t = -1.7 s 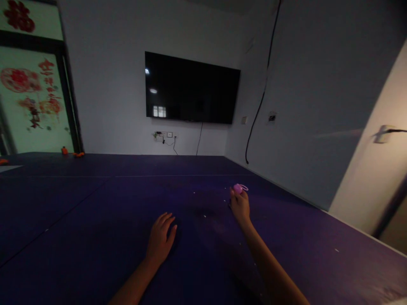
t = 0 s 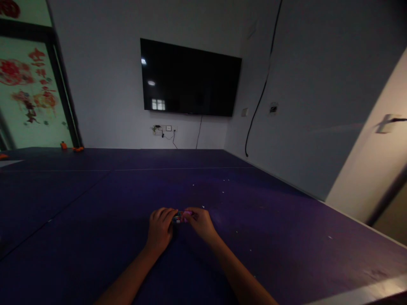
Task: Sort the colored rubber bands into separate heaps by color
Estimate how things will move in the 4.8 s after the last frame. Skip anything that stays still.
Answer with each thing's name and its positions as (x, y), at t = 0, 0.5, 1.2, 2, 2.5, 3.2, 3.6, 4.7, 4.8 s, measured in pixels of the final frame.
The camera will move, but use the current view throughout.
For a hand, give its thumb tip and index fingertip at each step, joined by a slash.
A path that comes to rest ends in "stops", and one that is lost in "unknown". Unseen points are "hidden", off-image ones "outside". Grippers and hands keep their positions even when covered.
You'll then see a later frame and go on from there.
clear plastic bottle with colorful label: (176, 219) (175, 218) (177, 218) (176, 216) (176, 215) (170, 210) (171, 210) (173, 192) (174, 193)
pink cap with loop: (187, 215) (187, 216) (188, 215) (188, 213) (188, 213) (214, 204) stops
left hand: (168, 223)/(178, 212) (172, 223)/(178, 212) (170, 222)/(178, 211) (169, 221)/(177, 210) (168, 222)/(177, 210) (161, 216)/(166, 206) (162, 216)/(167, 205) (165, 200)/(163, 188) (167, 200)/(168, 195)
right hand: (184, 214)/(183, 220) (182, 219)/(181, 212) (184, 213)/(183, 206) (185, 213)/(184, 210) (184, 219)/(185, 202) (216, 206)/(212, 198) (218, 206)/(217, 199) (171, 205)/(173, 201) (170, 205)/(172, 201)

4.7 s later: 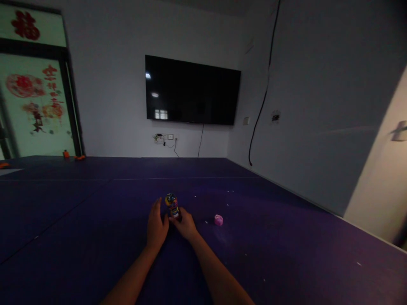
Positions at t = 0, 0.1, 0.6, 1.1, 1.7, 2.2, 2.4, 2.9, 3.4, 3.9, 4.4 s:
left hand: (164, 214)/(162, 200) (166, 214)/(168, 208) (176, 216)/(175, 210) (174, 215)/(173, 209) (172, 214)/(172, 207) (171, 214)/(172, 207) (171, 213)/(171, 207) (170, 212)/(171, 207) (174, 215)/(171, 206) (175, 219)/(174, 208) (174, 218)/(174, 208)
right hand: (170, 219)/(172, 215) (169, 220)/(172, 215) (172, 218)/(173, 212) (173, 222)/(173, 206) (186, 217)/(184, 199) (182, 218)/(174, 207) (184, 215)/(179, 205) (181, 215)/(175, 208) (179, 216)/(173, 208) (173, 205)/(170, 190) (170, 204)/(167, 188)

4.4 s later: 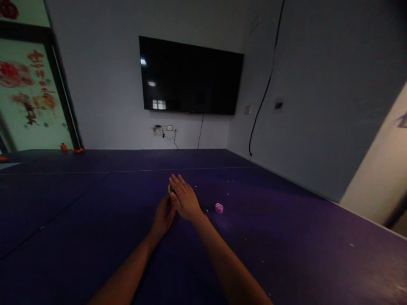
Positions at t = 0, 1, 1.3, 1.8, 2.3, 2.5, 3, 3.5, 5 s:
clear plastic bottle with colorful label: (170, 191) (165, 192) (166, 192) (167, 192) (163, 193) stops
left hand: (176, 206)/(175, 198) (172, 200)/(171, 196) (172, 200)/(172, 197) (174, 201)/(172, 197) (172, 201)/(169, 197) stops
right hand: (171, 194)/(168, 178) (185, 215)/(174, 206) (182, 217)/(174, 202) (179, 218)/(174, 202) (179, 217)/(173, 208) (179, 216)/(175, 208) (183, 211)/(178, 212) (176, 215)/(171, 201) (174, 217)/(170, 203)

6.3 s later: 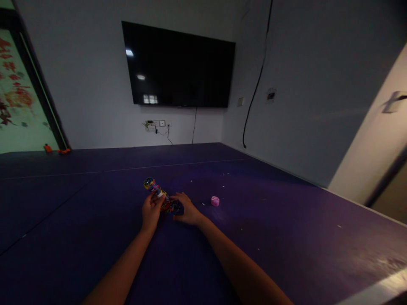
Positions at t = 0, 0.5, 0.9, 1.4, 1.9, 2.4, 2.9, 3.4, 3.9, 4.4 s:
clear plastic bottle with colorful label: (156, 191) (153, 191) (154, 190) (158, 188) (161, 190) (161, 189) (154, 191) (149, 190) stops
bunch of colored rubber bands: (172, 207) (168, 207) (168, 206) (170, 207) (170, 207) (170, 207) (167, 212) (165, 206) stops
right hand: (172, 221)/(169, 199) (169, 221)/(166, 221) (171, 211)/(168, 213) (175, 204)/(171, 202) (167, 216)/(167, 194) (167, 215)/(167, 195) (169, 213)/(167, 205) (164, 219)/(163, 218) (160, 229)/(157, 223) (162, 223)/(159, 216)

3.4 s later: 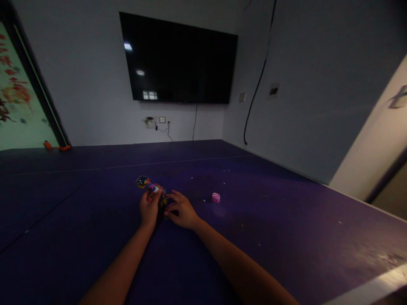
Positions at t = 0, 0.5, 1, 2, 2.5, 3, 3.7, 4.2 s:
clear plastic bottle with colorful label: (149, 186) (149, 185) (148, 185) (157, 186) (163, 185) (158, 186) (157, 185) (159, 182)
left hand: (160, 191)/(157, 188) (160, 190)/(156, 189) (159, 191)/(155, 188) (165, 192)/(163, 191) (171, 195)/(167, 192) (167, 193)/(163, 191) (165, 192)/(158, 187) (164, 192)/(159, 187)
right hand: (165, 215)/(164, 214) (161, 225)/(158, 219) (162, 219)/(160, 212) (174, 206)/(168, 199) (166, 210)/(168, 187) (169, 211)/(167, 192) (173, 199)/(172, 201) (175, 201)/(173, 206)

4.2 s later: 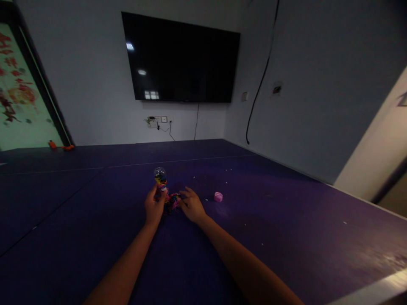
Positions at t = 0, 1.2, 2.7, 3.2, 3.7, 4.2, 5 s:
clear plastic bottle with colorful label: (162, 181) (158, 184) (153, 185) (163, 181) (161, 181) (157, 183) (166, 184)
left hand: (167, 191)/(162, 186) (164, 190)/(163, 188) (162, 190)/(158, 188) (168, 192)/(162, 185) (168, 192)/(162, 186) (166, 190)/(164, 189) (174, 194)/(170, 190)
right hand: (177, 200)/(176, 205) (171, 209)/(168, 191) (179, 196)/(176, 204) (181, 198)/(177, 202) (181, 199)/(179, 205) (174, 205)/(169, 199) (168, 208)/(170, 189)

